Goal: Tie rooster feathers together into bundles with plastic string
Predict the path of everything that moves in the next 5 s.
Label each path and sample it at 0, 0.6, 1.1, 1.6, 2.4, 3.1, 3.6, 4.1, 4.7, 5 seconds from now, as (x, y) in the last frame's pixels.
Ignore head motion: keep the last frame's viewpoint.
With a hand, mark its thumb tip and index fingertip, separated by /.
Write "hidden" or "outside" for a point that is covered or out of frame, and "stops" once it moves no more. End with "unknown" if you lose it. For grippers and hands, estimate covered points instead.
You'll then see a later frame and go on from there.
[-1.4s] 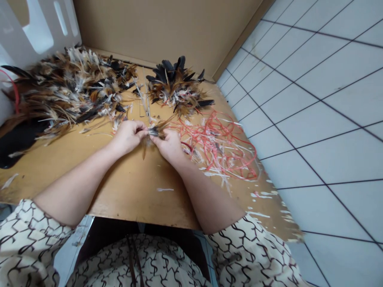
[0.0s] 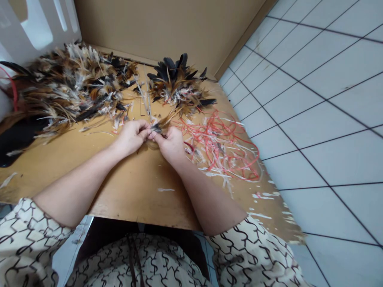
small bundle of brown rooster feathers: (157, 128) (157, 126) (136, 103) (141, 106) (150, 122) (145, 120) (154, 124) (153, 128) (137, 109) (140, 110)
single brown feather: hidden hidden (144, 139) (144, 136) (148, 136) (152, 133) hidden hidden hidden hidden
single brown feather: hidden hidden hidden hidden hidden hidden hidden hidden (137, 133) (147, 138)
left hand: (150, 132)/(151, 136) (151, 133)/(151, 137) (136, 115)/(135, 121) (138, 118)/(137, 123) (142, 127)/(140, 131) (134, 121)/(136, 126) (145, 126)/(144, 131) (145, 131)/(143, 134) (130, 114)/(128, 120) (132, 116)/(129, 122)
right hand: (149, 132)/(151, 134) (150, 131)/(151, 135) (155, 126)/(155, 125) (149, 138)/(149, 141) (155, 141)/(155, 141) (158, 134)/(160, 130) (151, 133)/(154, 127) (152, 132)/(156, 126) (150, 138)/(147, 140) (162, 141)/(157, 143)

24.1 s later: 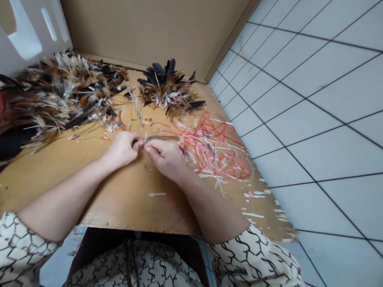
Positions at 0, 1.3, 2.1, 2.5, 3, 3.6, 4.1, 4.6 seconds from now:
small bundle of brown rooster feathers: (154, 139) (153, 128) (153, 128) (150, 128) (151, 130) (147, 133) stops
left hand: (140, 143)/(141, 148) (148, 141)/(144, 144) (150, 145)/(147, 148) (147, 146)/(148, 146) (150, 151)/(148, 149) (150, 157)/(147, 154) (151, 150)/(143, 151) (144, 144)/(146, 149)
right hand: (147, 146)/(145, 155) (150, 139)/(147, 147) (148, 143)/(148, 140) (148, 148)/(144, 143) (144, 148)/(144, 147) (143, 150)/(147, 151) (149, 143)/(152, 147) (147, 146)/(150, 149)

